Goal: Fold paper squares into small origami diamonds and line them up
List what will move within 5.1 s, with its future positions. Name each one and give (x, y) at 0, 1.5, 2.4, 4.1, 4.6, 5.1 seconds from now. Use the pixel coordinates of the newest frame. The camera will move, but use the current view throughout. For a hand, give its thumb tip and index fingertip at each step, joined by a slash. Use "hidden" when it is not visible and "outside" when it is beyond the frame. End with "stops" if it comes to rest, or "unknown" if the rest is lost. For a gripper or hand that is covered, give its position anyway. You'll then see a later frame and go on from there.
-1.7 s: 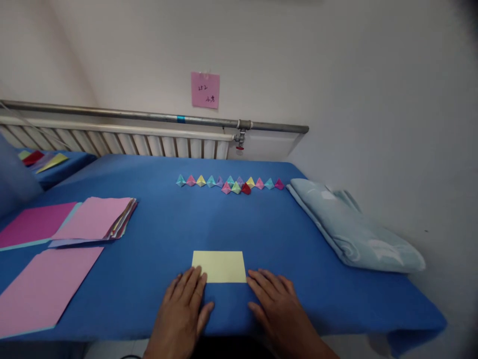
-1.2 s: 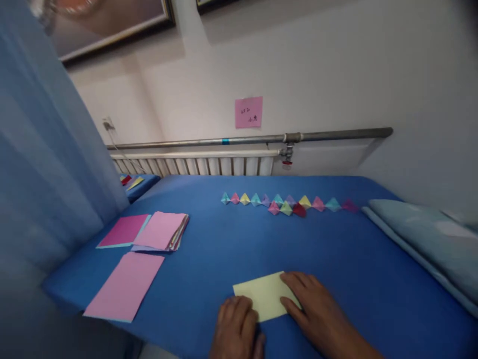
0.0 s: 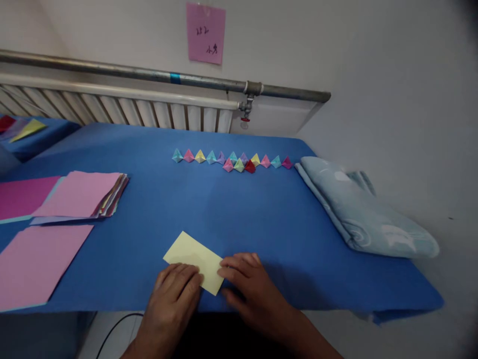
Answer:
pale yellow origami paper: (196, 261) (194, 253) (194, 253) (189, 250) (193, 254) (193, 252)
left hand: (195, 282)/(206, 277) (198, 267)/(199, 269) (197, 264)/(198, 265) (202, 275)/(218, 266) (179, 288)/(195, 276) (192, 272)/(195, 266)
right hand: (230, 287)/(218, 278) (228, 259)/(227, 265) (229, 257)/(228, 264) (214, 255)/(207, 262) (210, 263)/(204, 259) (211, 260)/(207, 260)

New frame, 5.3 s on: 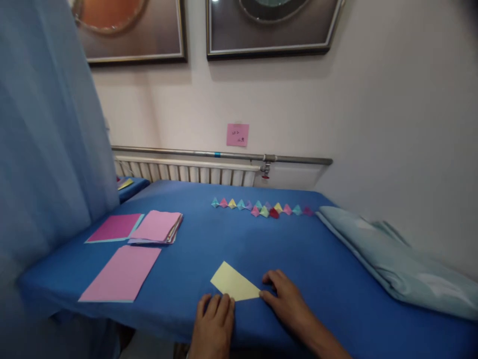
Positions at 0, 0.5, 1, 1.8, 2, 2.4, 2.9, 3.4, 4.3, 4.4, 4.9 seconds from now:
pale yellow origami paper: (234, 283) (234, 283) (239, 311) (232, 299) (236, 298) (236, 307) (246, 330) (241, 307) (248, 306) (248, 305) (245, 298)
left hand: (231, 312)/(236, 298) (216, 314)/(231, 299) (222, 327)/(226, 315) (220, 302)/(218, 309) (227, 303)/(223, 305) (227, 308)/(226, 300) (241, 309)/(245, 292) (223, 314)/(243, 315) (238, 321)/(246, 320) (238, 320)/(246, 320) (240, 314)/(243, 315)
right hand: (267, 288)/(262, 284) (260, 293)/(250, 280) (257, 326)/(243, 312) (255, 321)/(244, 290) (247, 319)/(241, 293) (259, 299)/(252, 289) (256, 334)/(236, 317) (250, 331)/(235, 308) (277, 326)/(268, 317) (275, 329)/(268, 318) (271, 317)/(268, 321)

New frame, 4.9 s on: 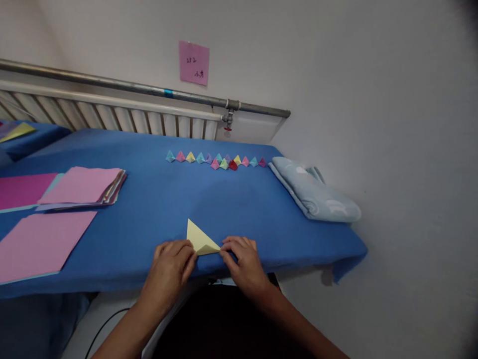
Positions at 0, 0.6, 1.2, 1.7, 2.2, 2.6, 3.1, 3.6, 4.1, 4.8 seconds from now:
left hand: (195, 254)/(198, 254) (192, 247)/(191, 253) (191, 245)/(190, 250) (192, 244)/(190, 249) (192, 244)/(189, 247) (193, 244)/(187, 249) (193, 245)/(188, 249) (188, 247)/(183, 252) (187, 248)/(181, 248) (194, 266)/(203, 257)
right hand: (223, 249)/(220, 253) (223, 246)/(223, 253) (224, 245)/(223, 251) (226, 244)/(224, 251) (225, 245)/(223, 251) (229, 247)/(228, 248) (204, 243)/(201, 245) (201, 247)/(204, 242) (218, 246)/(224, 239) (235, 247)/(235, 243)

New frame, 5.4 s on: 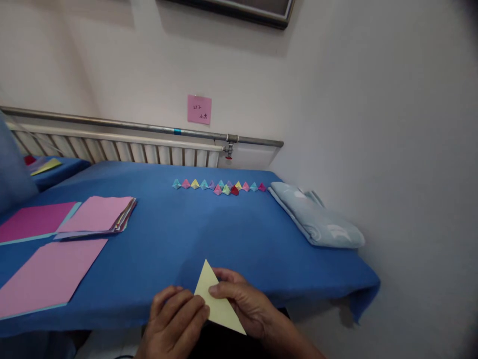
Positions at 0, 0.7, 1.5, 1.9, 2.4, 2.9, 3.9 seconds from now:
pale yellow origami paper: (216, 301) (211, 287) (207, 307) (203, 313) (204, 318) (205, 322) (207, 324)
left hand: (189, 321)/(207, 311) (204, 301)/(202, 305) (197, 304)/(200, 314) (198, 306)/(205, 313) (196, 310)/(204, 315) (197, 312)/(204, 319) (200, 314)/(203, 324)
right hand: (213, 294)/(206, 272) (211, 288)/(207, 263) (210, 287)/(206, 281) (207, 292)/(202, 284) (206, 302)/(204, 287) (207, 305)/(203, 289) (208, 295)/(203, 283)

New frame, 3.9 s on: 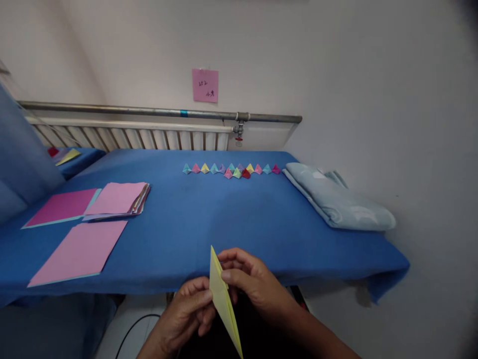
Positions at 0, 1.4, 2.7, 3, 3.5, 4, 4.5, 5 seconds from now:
pale yellow origami paper: (222, 298) (221, 243) (225, 244) (224, 246) (223, 248) (223, 246) (218, 251) (220, 256)
left hand: (215, 289)/(218, 297) (226, 246)/(219, 230) (215, 239)/(219, 236) (221, 241)/(219, 231) (221, 244)/(219, 233) (216, 244)/(209, 227) (215, 246)/(210, 245) (218, 260)/(217, 257)
right hand: (222, 273)/(216, 262) (231, 247)/(225, 252) (232, 240)/(221, 232) (232, 241)/(218, 233) (230, 240)/(221, 235) (230, 240)/(220, 235) (226, 246)/(216, 234) (223, 256)/(218, 250)

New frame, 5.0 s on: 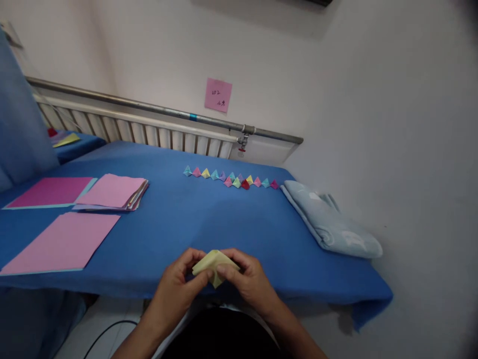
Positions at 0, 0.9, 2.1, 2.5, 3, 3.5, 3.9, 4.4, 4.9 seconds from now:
pale yellow origami paper: (215, 264) (216, 275) (221, 288) (220, 287) (220, 287) (217, 297) (218, 296) (209, 278) (212, 279)
left hand: (212, 268)/(211, 265) (214, 278)/(219, 278) (208, 277)/(211, 279) (205, 278)/(208, 281) (206, 277)/(207, 281) (214, 277)/(216, 283) (204, 281)/(203, 295) (199, 276)/(203, 282) (201, 287)/(203, 276)
right hand: (219, 265)/(214, 258) (228, 268)/(224, 267) (231, 266)/(227, 267) (231, 263)/(227, 264) (231, 262)/(227, 265) (224, 270)/(220, 277) (221, 268)/(219, 279) (219, 286)/(221, 251) (222, 282)/(216, 280)

